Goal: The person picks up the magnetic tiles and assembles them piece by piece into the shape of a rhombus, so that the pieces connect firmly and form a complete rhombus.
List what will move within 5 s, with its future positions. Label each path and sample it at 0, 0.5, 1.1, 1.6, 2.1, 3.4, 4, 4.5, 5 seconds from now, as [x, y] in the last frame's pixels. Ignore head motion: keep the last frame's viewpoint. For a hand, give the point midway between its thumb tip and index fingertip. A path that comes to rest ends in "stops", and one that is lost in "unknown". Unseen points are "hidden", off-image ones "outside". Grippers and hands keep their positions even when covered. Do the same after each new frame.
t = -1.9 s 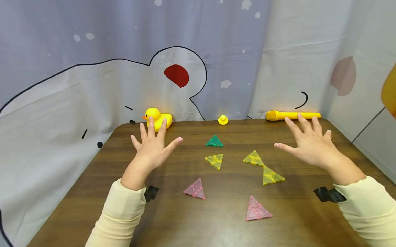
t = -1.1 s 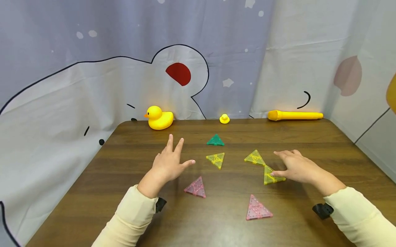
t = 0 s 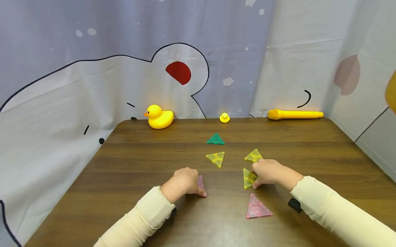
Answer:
pink triangular magnetic tile: [200, 187] [201, 184] [205, 178] [208, 178] [209, 178] [209, 178] [210, 178] [214, 178] [204, 175]
pink triangular magnetic tile: [257, 209] [257, 209] [257, 209] [257, 209] [257, 210] [228, 184] [219, 184] [219, 184] [209, 180]
yellow triangular magnetic tile: [249, 179] [232, 182] [221, 182] [218, 180] [219, 181] [219, 180] [215, 178] [218, 181] [209, 178]
left hand: [197, 189] [199, 183] [203, 170] [206, 169] [206, 169] [207, 169] [209, 171] [217, 172] [207, 169]
right hand: [252, 182] [235, 184] [225, 185] [223, 182] [244, 193] [228, 184] [217, 181] [223, 180] [230, 177]

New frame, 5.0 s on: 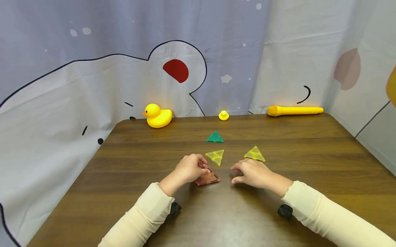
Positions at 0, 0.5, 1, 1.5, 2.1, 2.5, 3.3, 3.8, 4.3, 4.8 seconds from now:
pink triangular magnetic tile: [202, 174] [178, 167] [174, 166] stops
pink triangular magnetic tile: [209, 179] [184, 170] [179, 168] stops
yellow triangular magnetic tile: [208, 176] [183, 168] [179, 166] stops
yellow triangular magnetic tile: [216, 156] [216, 156] [215, 157] [218, 170] [216, 176] stops
yellow triangular magnetic tile: [254, 154] [254, 154] [254, 154] [254, 154] [254, 154] [254, 154] [250, 154] [245, 158] [234, 168] [227, 176]
left hand: [206, 167] [182, 159] [176, 157] [182, 152] [204, 165] [207, 173] [209, 176] stops
right hand: [229, 175] [228, 169] [219, 166] [222, 181] [219, 186] [230, 165] [248, 156] [241, 154] [232, 168] [226, 176]

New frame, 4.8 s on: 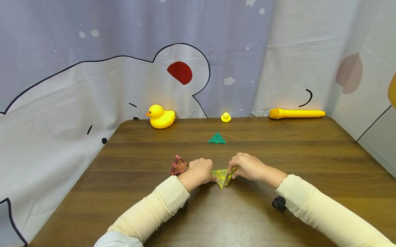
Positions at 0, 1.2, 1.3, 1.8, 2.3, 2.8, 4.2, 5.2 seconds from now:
green triangular magnetic tile: [217, 139] [217, 139] [217, 139] [217, 139] [217, 139] [216, 139] [228, 159] [233, 166]
left hand: [211, 177] [219, 181] stops
right hand: [228, 176] [226, 171] [226, 170] [224, 158] [221, 148] [221, 145] [235, 165] [232, 161]

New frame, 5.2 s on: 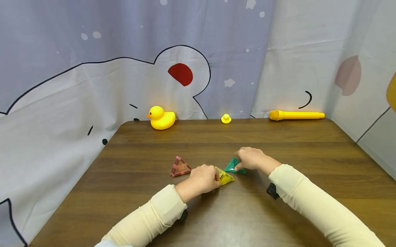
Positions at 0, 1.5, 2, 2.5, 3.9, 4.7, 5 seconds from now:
pink triangular magnetic tile: [176, 166] [176, 166] [176, 166] [176, 166] [192, 171] [207, 172] [210, 173]
pink triangular magnetic tile: [181, 168] [181, 168] [181, 168] hidden [196, 177] [210, 180] [213, 181]
yellow triangular magnetic tile: [181, 167] [181, 167] [181, 167] hidden [200, 174] [213, 177] [217, 177]
green triangular magnetic tile: [233, 167] [228, 167] stops
left hand: [217, 184] [216, 182] [215, 179] [207, 165] [193, 168] [208, 171] [210, 172]
right hand: [232, 162] [226, 166] [227, 167] [223, 167] stops

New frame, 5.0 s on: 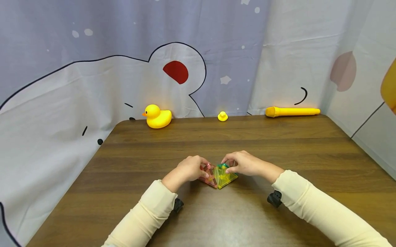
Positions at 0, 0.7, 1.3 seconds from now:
left hand: [207, 170] [199, 176] [200, 175]
right hand: [220, 168] [234, 177] [233, 174]

